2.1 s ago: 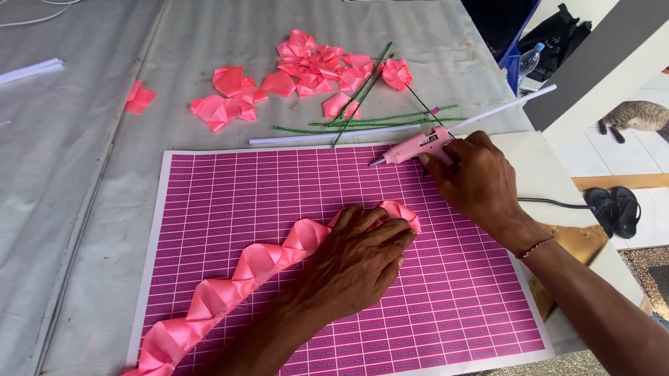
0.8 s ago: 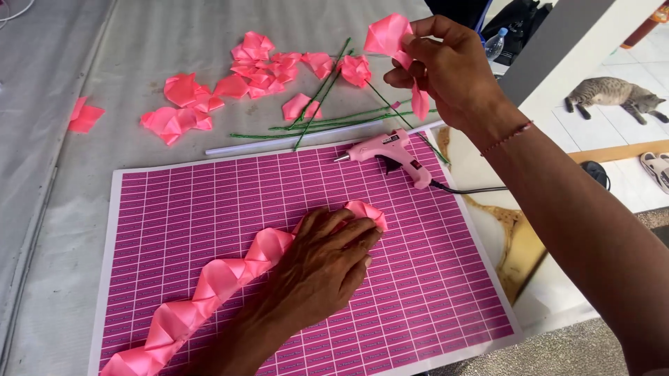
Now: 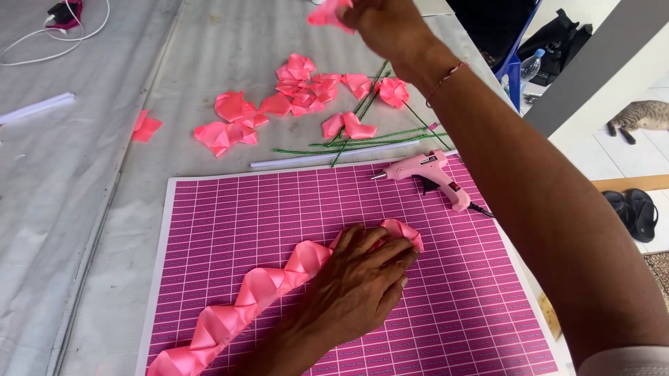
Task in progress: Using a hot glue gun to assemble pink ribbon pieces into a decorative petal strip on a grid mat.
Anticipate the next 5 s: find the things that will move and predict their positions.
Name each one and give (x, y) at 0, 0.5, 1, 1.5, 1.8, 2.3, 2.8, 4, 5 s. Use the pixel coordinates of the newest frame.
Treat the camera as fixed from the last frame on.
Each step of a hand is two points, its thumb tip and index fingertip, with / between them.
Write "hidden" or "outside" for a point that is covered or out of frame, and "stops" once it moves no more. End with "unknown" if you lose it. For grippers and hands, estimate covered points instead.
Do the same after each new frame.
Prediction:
folded pink ribbon petal: (328, 14) (415, 198) (436, 233) (431, 234) (432, 236) (435, 237) (433, 237) (443, 240) (436, 245)
left hand: (401, 277)/(421, 252) (352, 268)/(396, 236) (389, 280)/(406, 245) (394, 279)/(406, 252) (392, 278)/(403, 254) (396, 279)/(423, 245) (398, 282)/(417, 254) (393, 278)/(425, 252) (400, 277)/(411, 252)
right hand: (344, 22)/(357, 20) (435, 189)/(429, 179) (444, 230)/(458, 223) (437, 232)/(457, 224) (435, 236)/(456, 226) (436, 235)/(455, 225) (434, 237)/(455, 225) (479, 287)/(438, 248) (452, 266)/(414, 246)

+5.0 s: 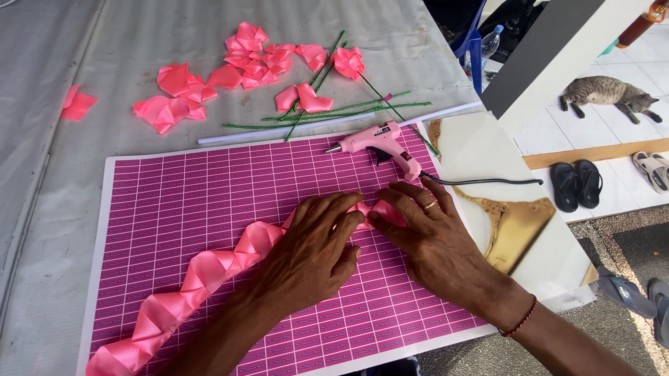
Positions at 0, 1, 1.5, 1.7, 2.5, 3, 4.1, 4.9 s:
long pink ribbon petal strip: (209, 270) (243, 256) (244, 261) (257, 251) (284, 205) (290, 192) (335, 192) (333, 199)
folded pink ribbon petal: (387, 213) (407, 203) (412, 206) (430, 215) (471, 214) (467, 216) (499, 232) (511, 231)
left hand: (355, 247)/(365, 222) outside unknown
right hand: (406, 235)/(368, 217) (416, 249)/(387, 201) (422, 254)/(390, 205) (433, 261)/(407, 213) (466, 245)/(449, 215) (464, 249)/(441, 210) (220, 329)/(133, 296) (301, 266)/(266, 229)

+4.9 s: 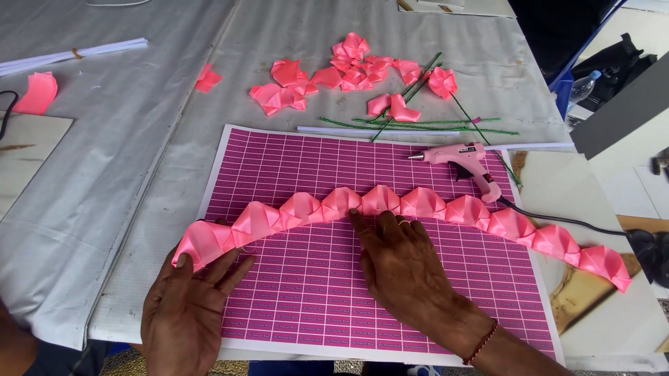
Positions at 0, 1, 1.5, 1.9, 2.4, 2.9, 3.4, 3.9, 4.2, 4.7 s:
long pink ribbon petal strip: (400, 203) (366, 187) (362, 184) (359, 179) (348, 170) (352, 160) (346, 142) (350, 144) (349, 150) (289, 223)
folded pink ribbon petal: (606, 264) (574, 256) (561, 256) (550, 255) (548, 253) (512, 237) (452, 205) (477, 250) (474, 241) (474, 219)
left hand: (185, 262)/(195, 261) (170, 255)/(184, 232) (171, 259)/(177, 239) (175, 255)/(184, 236) (177, 246)/(182, 234) (239, 271)/(218, 240) (216, 278)/(189, 246) (228, 264)/(209, 232) (195, 258)/(179, 223) (202, 257)/(190, 213)
right hand: (371, 252)/(350, 211) (465, 193)/(424, 186) (522, 213)/(472, 203) (565, 220)/(505, 212) (601, 250)/(540, 236) (526, 270)/(503, 231) (448, 252)/(430, 216) (461, 252)/(461, 227) (458, 244)/(456, 214) (470, 243)/(441, 207)

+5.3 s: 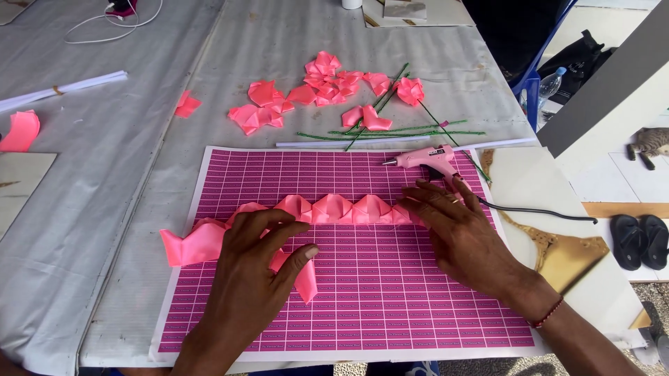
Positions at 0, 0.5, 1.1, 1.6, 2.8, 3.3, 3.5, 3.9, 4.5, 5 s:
pink hot glue gun: (433, 160) (433, 160) (433, 160) (433, 160) (433, 160) (433, 160) (433, 160) (440, 150) (492, 204) (484, 209)
folded pink ribbon petal: (424, 210) (407, 205) stops
left hand: (315, 250)/(308, 230) (405, 244)/(414, 219) (413, 255)/(427, 220) (408, 251)/(420, 215) stops
right hand: (440, 245)/(399, 197) (451, 174)/(459, 161) (455, 167)/(461, 163) (467, 245)/(429, 213) (456, 250)/(423, 217) (463, 250)/(426, 215) (468, 184)/(463, 168) (450, 161)/(456, 164) (507, 225)/(503, 217) (494, 226)/(485, 217)

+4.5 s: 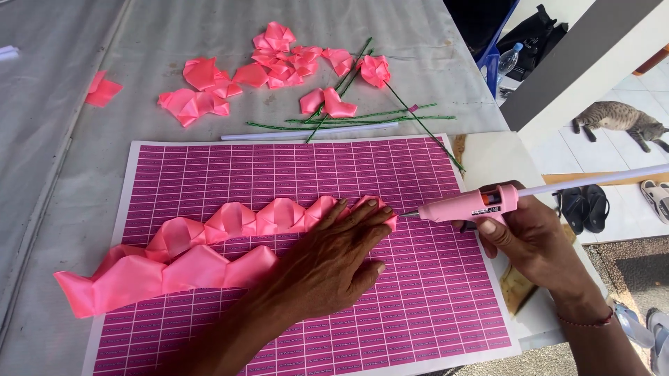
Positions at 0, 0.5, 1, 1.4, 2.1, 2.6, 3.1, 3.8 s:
pink hot glue gun: (473, 207) (463, 211) stops
right hand: (486, 226)/(481, 216) (471, 226)/(462, 216) (471, 229)/(463, 220) (468, 229)/(460, 220) (473, 225)/(467, 220) (467, 226)/(462, 215) stops

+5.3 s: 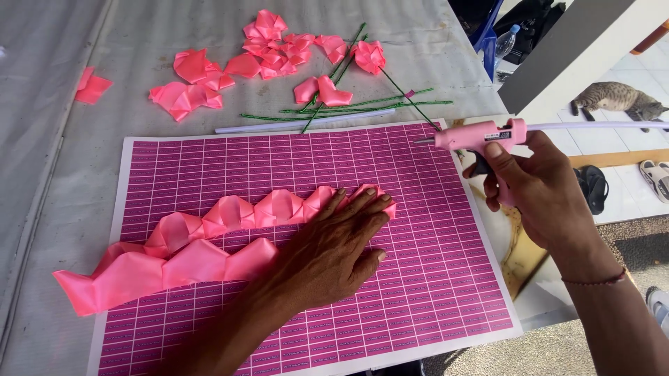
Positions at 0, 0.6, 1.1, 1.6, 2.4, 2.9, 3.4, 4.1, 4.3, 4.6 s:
pink hot glue gun: (485, 138) (396, 136) (401, 141) stops
folded pink ribbon petal: (299, 44) (299, 44) (299, 44) (314, 12) (422, 199) (414, 202) stops
folded pink ribbon petal: (298, 57) (298, 57) (298, 57) (316, 59) (324, 65) stops
right hand: (485, 153)/(493, 157) (398, 142)/(428, 157) (330, 63)/(314, 45) (338, 24)/(322, 20) (432, 210)/(437, 198) (421, 214)/(431, 199) (422, 214)/(428, 200) (421, 216)/(428, 204) (425, 219)/(427, 205) (422, 216)/(424, 209)

